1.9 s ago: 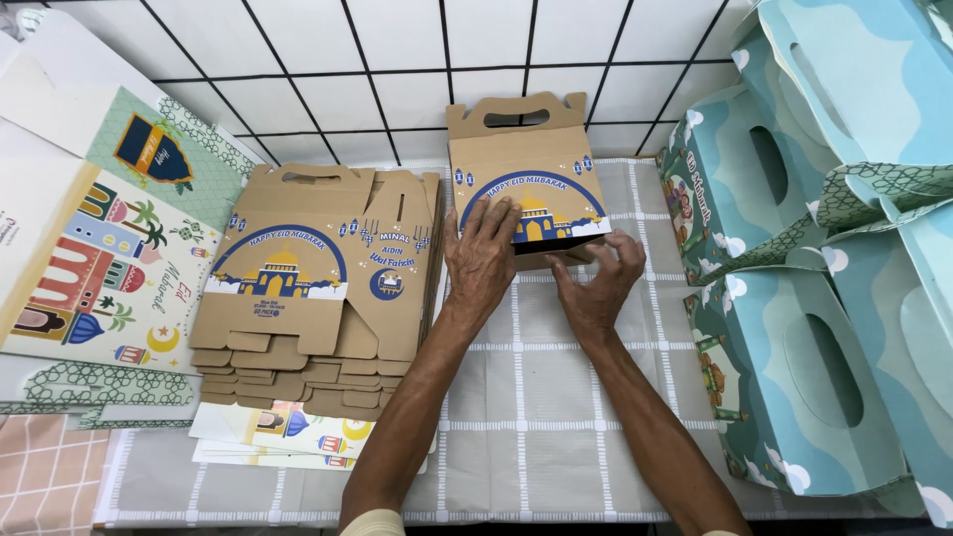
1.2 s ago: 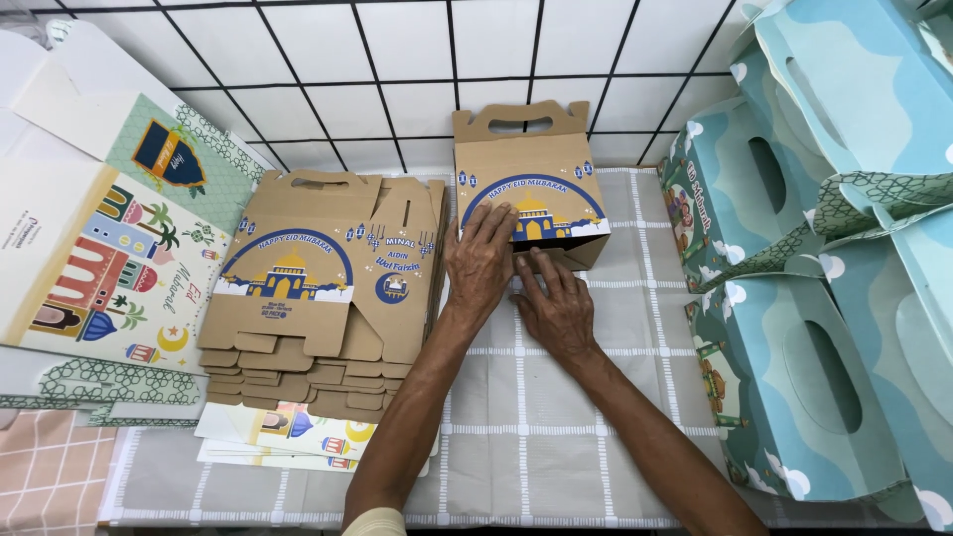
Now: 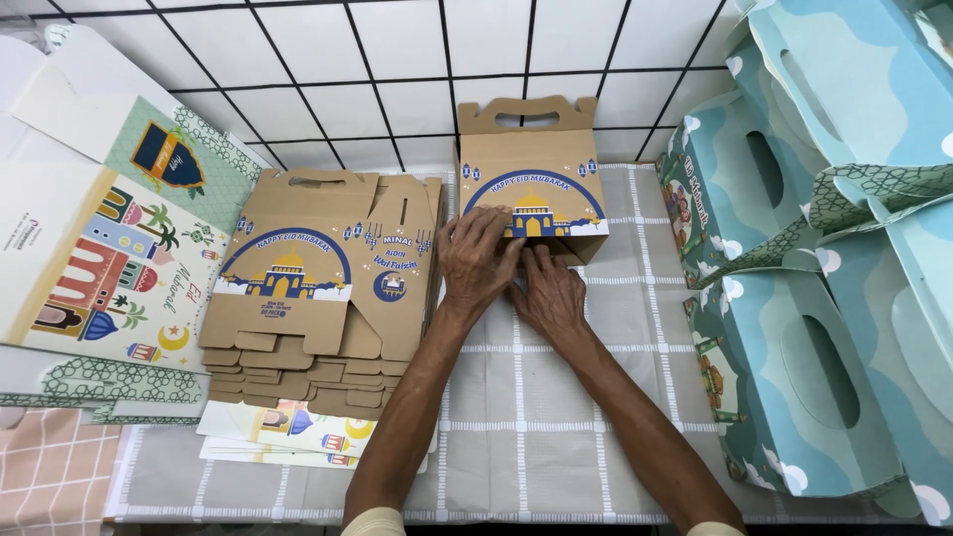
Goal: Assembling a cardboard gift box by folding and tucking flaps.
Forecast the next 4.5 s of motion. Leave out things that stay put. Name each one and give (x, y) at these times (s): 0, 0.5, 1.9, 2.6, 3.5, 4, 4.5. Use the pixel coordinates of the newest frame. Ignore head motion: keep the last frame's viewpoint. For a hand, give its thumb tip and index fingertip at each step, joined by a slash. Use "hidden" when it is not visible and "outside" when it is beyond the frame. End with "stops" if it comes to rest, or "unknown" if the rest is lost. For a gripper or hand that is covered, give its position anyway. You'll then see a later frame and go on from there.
brown cardboard gift box with handle: (530, 188) (527, 189) (526, 190) (529, 192) (538, 215) (549, 220) (523, 190)
left hand: (522, 235)/(514, 215) (481, 226)/(493, 209) (476, 246)/(493, 212) (478, 256)/(495, 209) (490, 228)/(464, 200) (510, 237)/(505, 204) (508, 248)/(429, 184)
right hand: (513, 280)/(524, 251) (521, 273)/(525, 249) (521, 268)/(524, 233) (533, 262)/(539, 262) (618, 233)/(608, 243) (580, 271)/(633, 238) (508, 299)/(517, 271)

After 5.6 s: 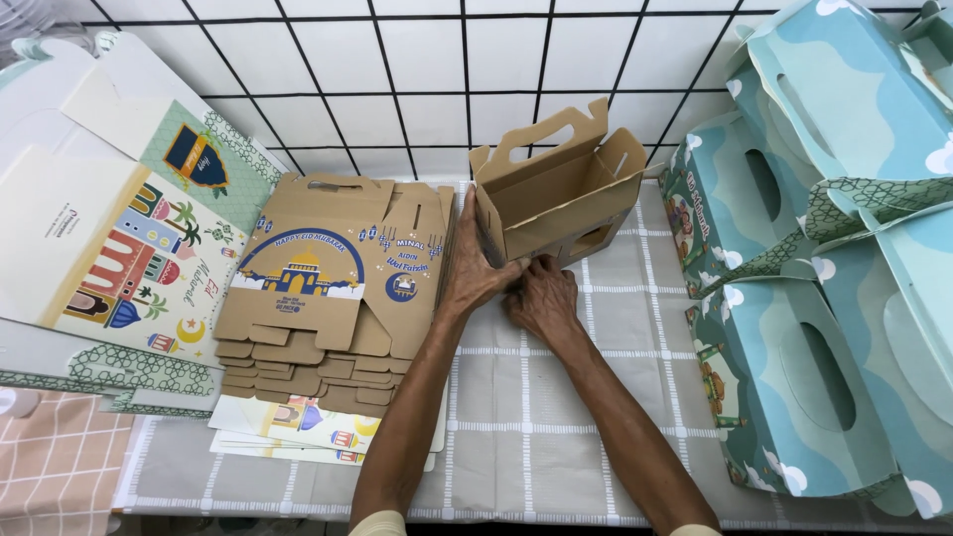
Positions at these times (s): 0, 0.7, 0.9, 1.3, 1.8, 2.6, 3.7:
brown cardboard gift box with handle: (557, 199) (554, 193) (552, 193) (561, 206) (561, 207) (572, 203) (576, 204)
left hand: (528, 263)/(472, 183) (539, 253)/(468, 190) (539, 260)/(467, 193) (529, 266)/(475, 192) (525, 265)/(474, 197) (507, 241)/(483, 198) (514, 241)/(493, 208)
right hand: (514, 287)/(512, 266) (516, 286)/(522, 264) (568, 287)/(569, 270) (570, 272)/(573, 258) (566, 273)/(569, 267) (530, 300)/(523, 268) (504, 270)/(516, 280)

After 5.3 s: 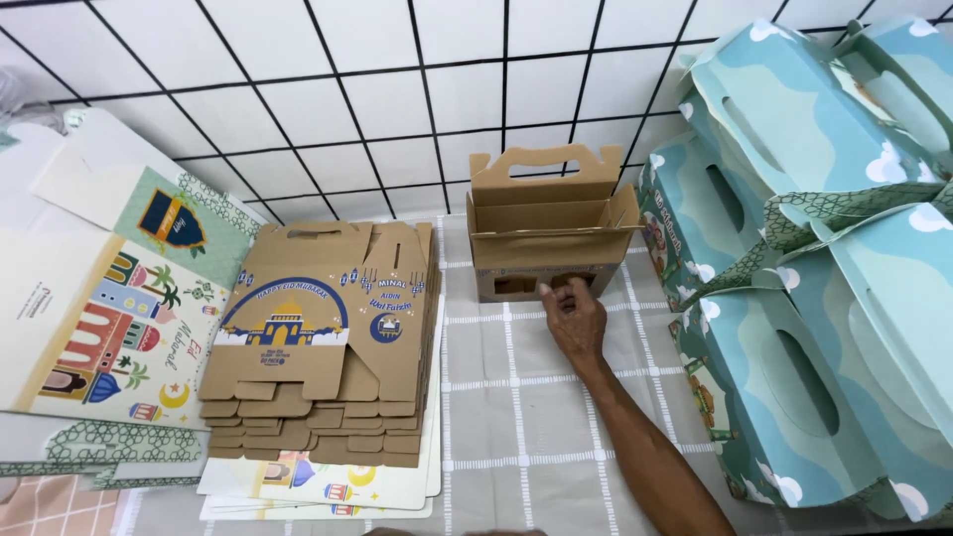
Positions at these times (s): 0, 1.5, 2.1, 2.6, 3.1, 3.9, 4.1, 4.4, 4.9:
brown cardboard gift box with handle: (548, 232) (506, 265) (498, 262) (505, 262) (515, 261) (528, 273) stops
left hand: outside (499, 265)/(474, 216) (497, 262)/(493, 231) (497, 265)/(508, 244) (482, 261)/(503, 242) (513, 320)/(512, 254) (504, 322)/(510, 264) (492, 306)/(503, 263) (482, 284)/(488, 283)
right hand: (545, 287)/(559, 290) (560, 237)/(538, 227) (515, 266)/(507, 235) (510, 271)/(510, 238) (511, 270)/(515, 243) (516, 268)/(530, 215) (518, 272)/(527, 225) stops

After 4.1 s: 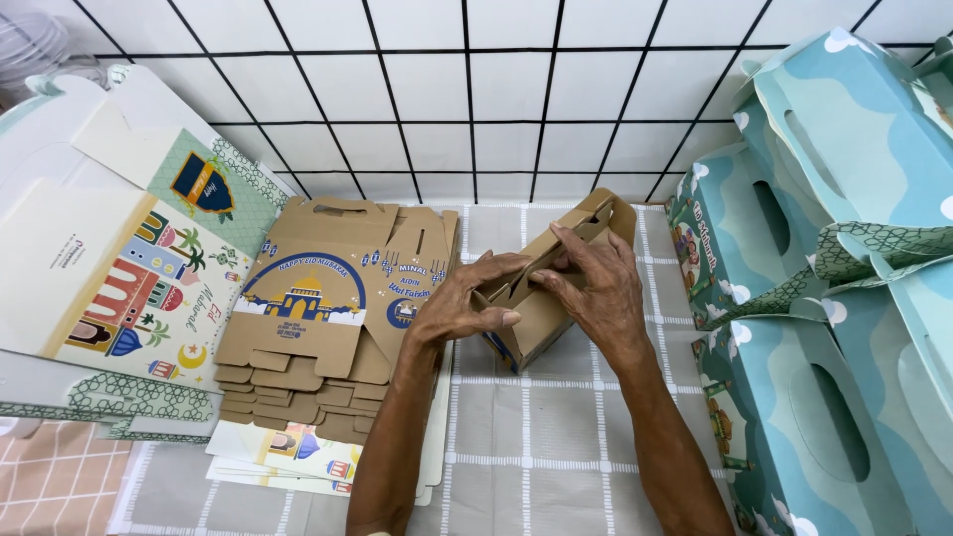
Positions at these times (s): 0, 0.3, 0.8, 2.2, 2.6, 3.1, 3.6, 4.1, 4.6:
brown cardboard gift box with handle: (552, 280) (551, 279) (552, 280) (553, 282) (551, 281) (550, 282) (549, 285) (541, 274) (521, 272)
left hand: (520, 322)/(532, 263) (509, 304)/(524, 261) (501, 281)/(507, 280) (493, 314)/(505, 286) (488, 305)/(493, 298) (488, 301)/(492, 298) (487, 302)/(493, 299) (500, 310)/(515, 284) (517, 310)/(534, 299)
right hand: (539, 272)/(554, 225) (534, 276)/(547, 231) (535, 277)/(552, 230) (533, 281)/(541, 266) (532, 282)/(538, 270) (527, 284)/(532, 274) (537, 284)/(543, 274) (530, 278)/(537, 252) (539, 287)/(534, 234)

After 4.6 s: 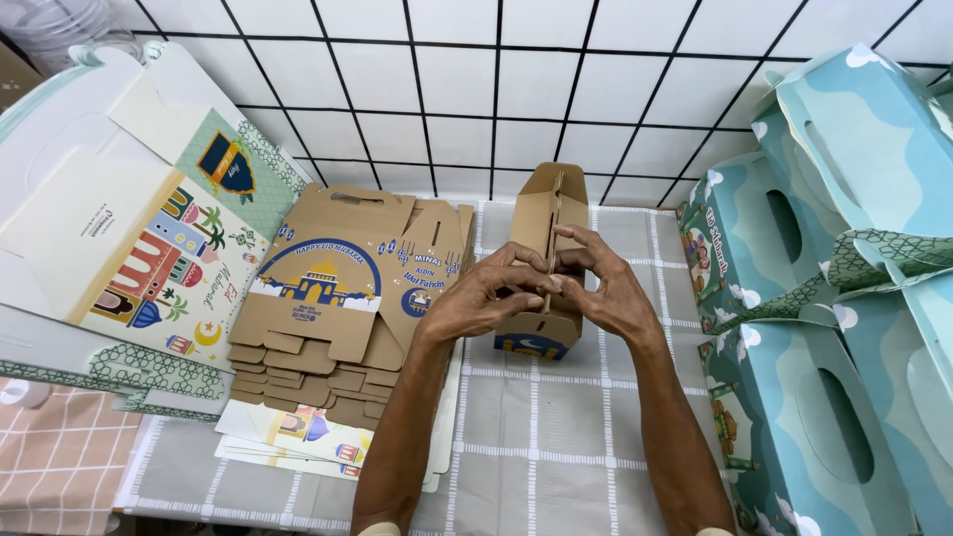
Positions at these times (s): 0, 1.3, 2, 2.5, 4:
left hand: (541, 299)/(558, 289) (549, 297)/(557, 290) (548, 297)/(559, 291) (549, 299)/(559, 292) (520, 283)/(550, 248)
right hand: (560, 280)/(558, 228) (568, 314)/(555, 309) (569, 319)/(548, 314) (571, 313)/(557, 306) (560, 285)/(564, 267)

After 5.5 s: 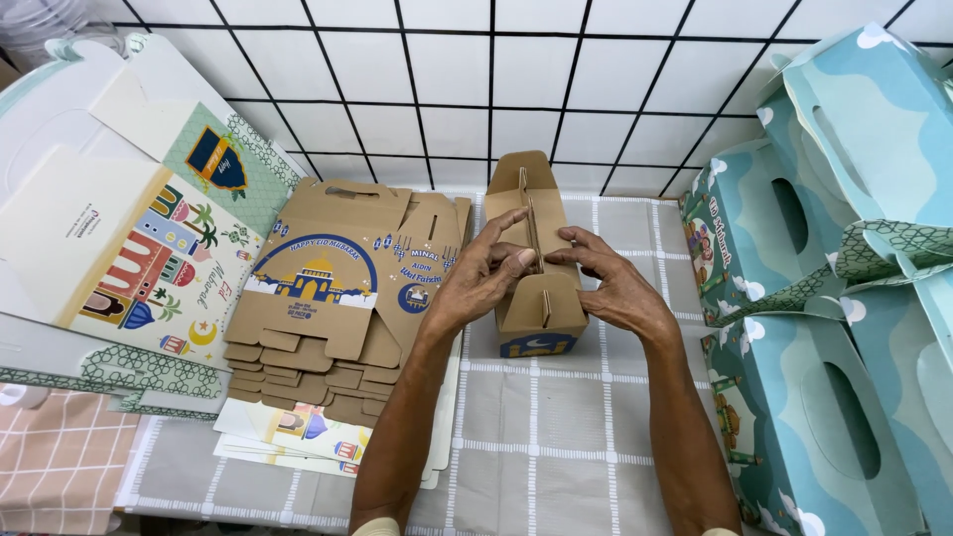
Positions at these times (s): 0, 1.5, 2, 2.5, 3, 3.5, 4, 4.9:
brown cardboard gift box with handle: (533, 259) (533, 261) (529, 256) (526, 255) (527, 255) (532, 261) (536, 268) (546, 287)
left hand: (527, 254)/(526, 211) (534, 271)/(541, 248) (536, 262)/(542, 251) (540, 261)/(543, 249) (541, 260)/(543, 241) (534, 256)/(537, 230) (529, 249)/(534, 226) (504, 277)/(503, 218)
right hand: (547, 295)/(546, 257) (579, 247)/(568, 231) (561, 278)/(568, 231) (542, 294)/(551, 253) (549, 305)/(549, 255) (569, 302)/(561, 259) (570, 280)/(568, 264) (594, 274)/(589, 265)

